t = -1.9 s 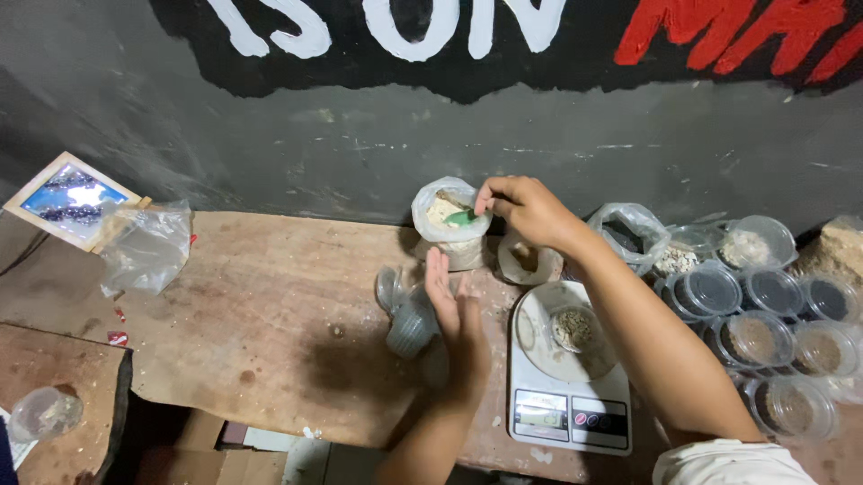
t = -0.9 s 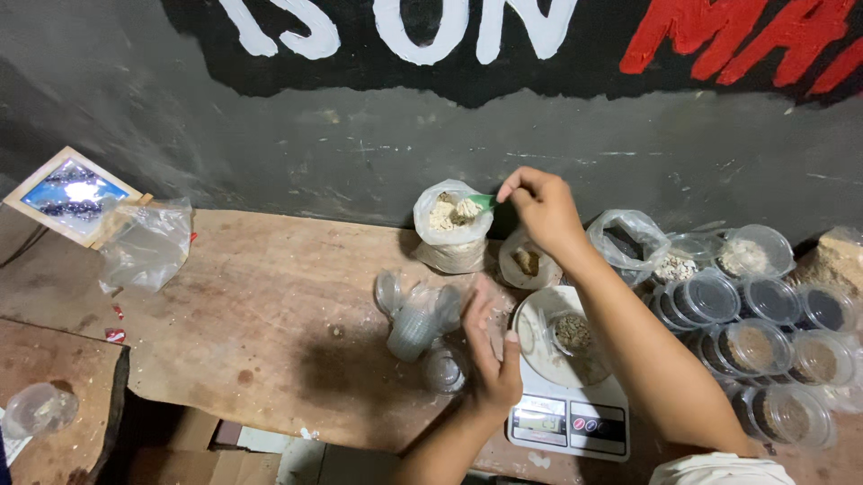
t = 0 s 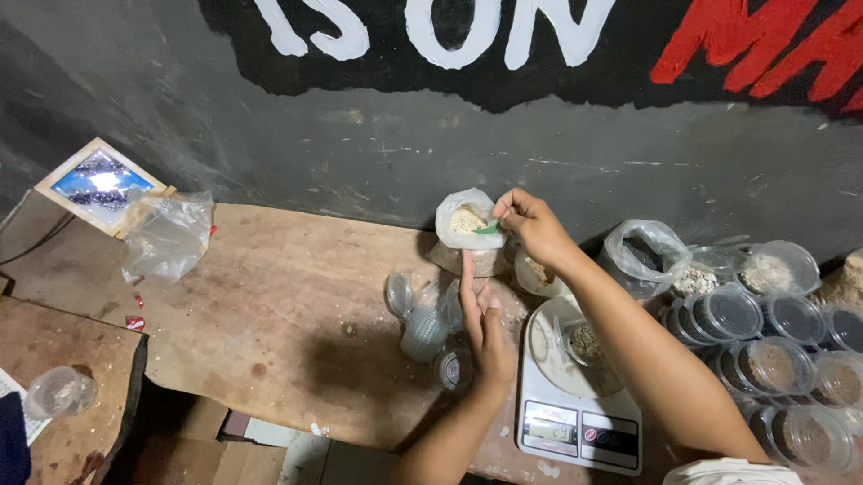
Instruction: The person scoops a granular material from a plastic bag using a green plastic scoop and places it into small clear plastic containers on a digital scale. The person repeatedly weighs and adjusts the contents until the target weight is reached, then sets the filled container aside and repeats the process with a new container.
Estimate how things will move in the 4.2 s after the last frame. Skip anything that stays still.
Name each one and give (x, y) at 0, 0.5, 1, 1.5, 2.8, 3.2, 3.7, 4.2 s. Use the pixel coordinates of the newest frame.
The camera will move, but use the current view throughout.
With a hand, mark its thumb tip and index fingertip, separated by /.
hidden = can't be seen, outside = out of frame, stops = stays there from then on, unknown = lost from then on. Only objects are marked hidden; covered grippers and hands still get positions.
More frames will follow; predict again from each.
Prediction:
green plastic scoop: (491, 228) (498, 213) (523, 213) (626, 296) (618, 343) (646, 339) (646, 342) (608, 349)
left hand: (496, 301)/(464, 255) (516, 358)/(515, 339) (516, 362)/(517, 349) (513, 360)/(512, 349) (517, 352)/(510, 344) stops
right hand: (503, 217)/(493, 214) (522, 201)/(516, 204) (554, 205)/(549, 203) (667, 292)/(658, 293) (648, 364)/(642, 357) (683, 364)/(680, 353) (683, 365)/(674, 354) (634, 365)/(639, 370)

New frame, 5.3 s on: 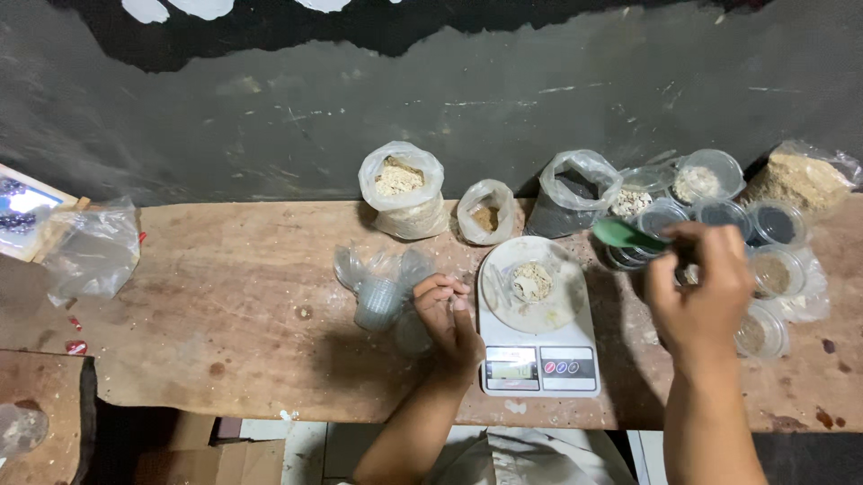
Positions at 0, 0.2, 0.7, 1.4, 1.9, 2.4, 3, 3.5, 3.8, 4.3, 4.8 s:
green plastic scoop: (628, 237) (641, 239) (540, 215) (423, 176) stops
small clear lidded cup: (531, 282) (531, 282) (531, 282) (531, 282) (530, 281) (523, 279) (530, 281) (547, 288) (685, 451) (835, 343) (801, 342)
left hand: (454, 302)/(452, 296) (454, 305)/(452, 296) (454, 306)/(449, 300) (455, 301)/(458, 298) (511, 292)/(515, 274) (512, 290)/(520, 276) (514, 288)/(522, 279) (492, 295)/(499, 283) (487, 299)/(488, 287) (499, 308)/(504, 303) (395, 362)/(386, 344)
right hand: (674, 253)/(669, 234) (690, 256)/(681, 240) (567, 219)/(563, 202) (465, 162)/(471, 107) (534, 289)/(551, 251) (530, 311)/(526, 278) (528, 308)/(529, 277) (537, 316)/(528, 273) (672, 482)/(629, 422) (784, 356)/(827, 321) outside

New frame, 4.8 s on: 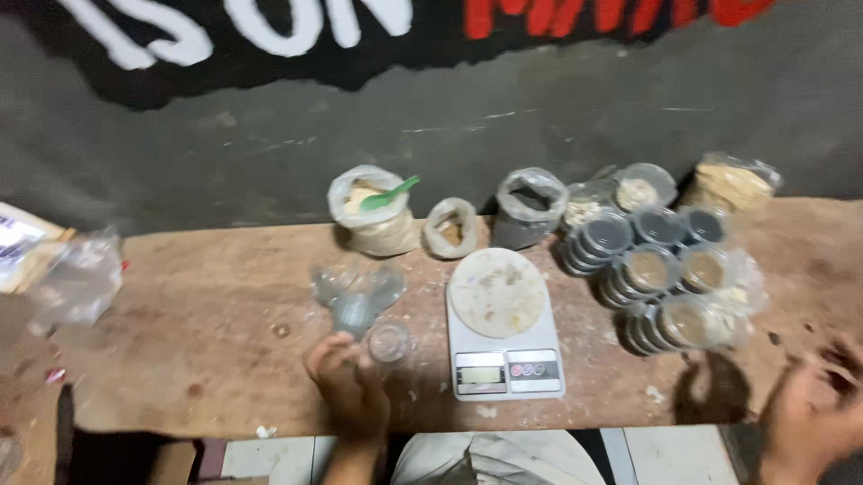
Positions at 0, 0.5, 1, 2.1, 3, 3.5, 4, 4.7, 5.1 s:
green plastic scoop: (388, 195) (388, 195) (388, 195) (388, 195) (388, 195) (388, 195) (371, 189) (397, 191) (397, 190)
small clear lidded cup: hidden hidden hidden (374, 299) (488, 292) (479, 281) stops
left hand: (360, 364)/(354, 349) (361, 327)/(334, 307) (360, 321)/(346, 299) (369, 334)/(358, 311) (449, 301)/(424, 257) (461, 292)/(456, 285) (418, 261)/(415, 258) stops
right hand: (810, 360)/(834, 340) (382, 310)/(379, 292) (371, 298)/(375, 303) (373, 313)/(373, 313) (510, 312)/(506, 310) (475, 207)/(478, 180) (369, 171)/(374, 180) (398, 180)/(389, 191) (399, 181)/(388, 186)

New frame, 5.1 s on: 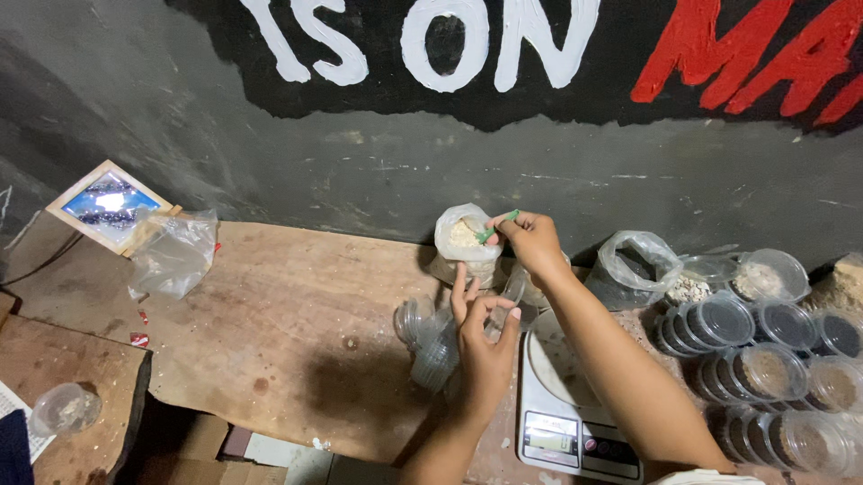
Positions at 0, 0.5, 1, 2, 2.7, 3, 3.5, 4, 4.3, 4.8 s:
green plastic scoop: (492, 229) (508, 216) (593, 237) (564, 232) (479, 227) (482, 226) (483, 222) (505, 221) (569, 231) (613, 328)
left hand: (511, 315)/(512, 310) (538, 329)/(533, 328) (547, 341)/(539, 339) (519, 337)/(505, 318) (466, 290)/(439, 257) (469, 293)/(437, 253) (475, 319)/(447, 273) (475, 331)/(454, 294) (488, 351)/(471, 319) (525, 380)/(515, 363)
right hand: (500, 223)/(487, 226) (530, 206)/(515, 205) (618, 228)/(603, 224) (582, 223)/(571, 218) (480, 221)/(476, 230) (487, 222)/(482, 231) (498, 218)/(486, 233) (521, 212)/(508, 212) (586, 222)/(571, 222) (627, 319)/(612, 318)

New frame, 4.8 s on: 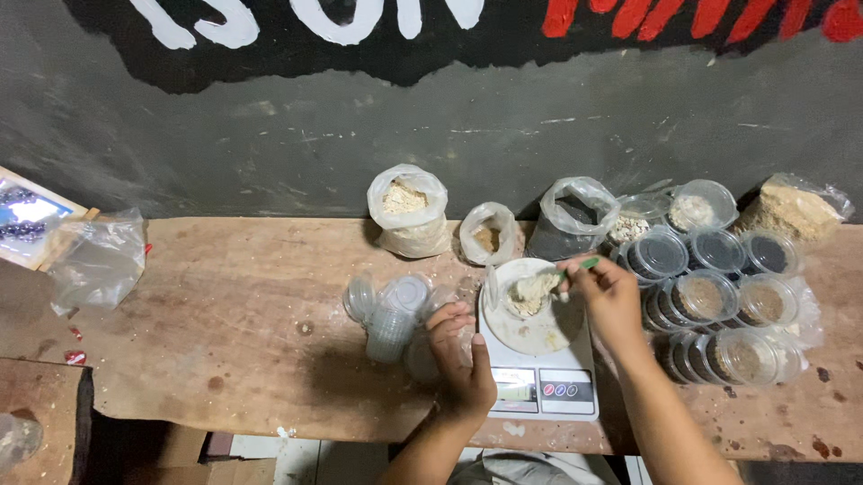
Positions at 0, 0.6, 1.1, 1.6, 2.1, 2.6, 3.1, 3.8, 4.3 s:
green plastic scoop: (560, 276) (551, 284) (585, 252) (563, 233) (408, 196) (411, 194) (418, 180) (513, 226) (551, 292)
left hand: (473, 340)/(463, 324) (469, 338)/(468, 328) (455, 342)/(453, 334) (413, 325)/(399, 315) (421, 257)/(369, 226) (425, 256)/(373, 220) (419, 277)/(398, 245) (416, 261)/(451, 230) (416, 307)/(408, 265)
right hand: (571, 266)/(558, 267) (573, 281)/(562, 278) (609, 252)/(598, 249) (590, 228)/(580, 226) (422, 182)/(420, 192) (430, 187)/(419, 194) (444, 168)/(433, 171) (541, 207)/(525, 202) (563, 291)/(552, 284)

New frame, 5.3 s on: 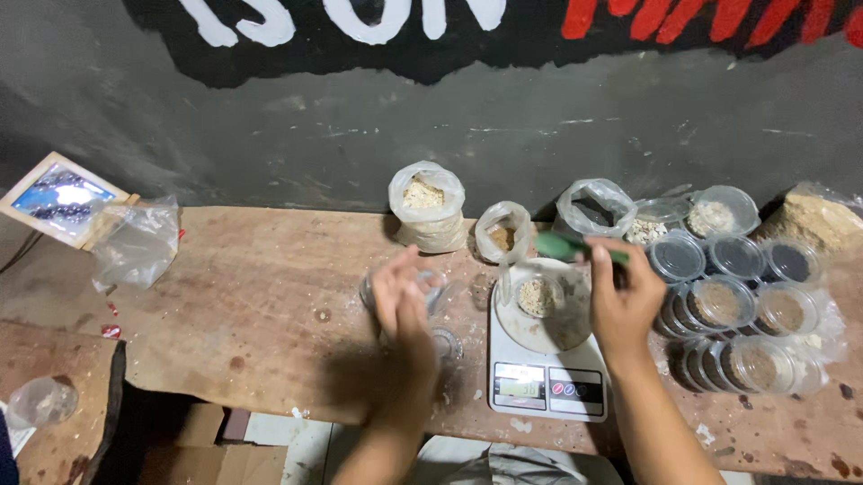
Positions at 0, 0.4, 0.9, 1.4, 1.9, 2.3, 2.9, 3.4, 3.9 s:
green plastic scoop: (574, 249) (422, 184) (435, 182) (435, 182) (435, 182) (435, 182) (429, 184) (430, 189) (435, 192)
left hand: (410, 287)/(404, 257) (413, 200)/(389, 194) (398, 204)/(386, 196) (398, 184)/(402, 181) (419, 175)/(417, 184) (400, 193)/(390, 173) (437, 252)/(398, 195) (430, 245)/(398, 194) (426, 243)/(389, 187)
right hand: (596, 248)/(584, 247) (463, 188)/(442, 161) (425, 195)/(438, 203) (460, 187)/(454, 186) (460, 188)/(451, 182) (464, 192)/(461, 177) (446, 162)/(442, 171) (451, 180)/(444, 187) (447, 182)/(439, 186)

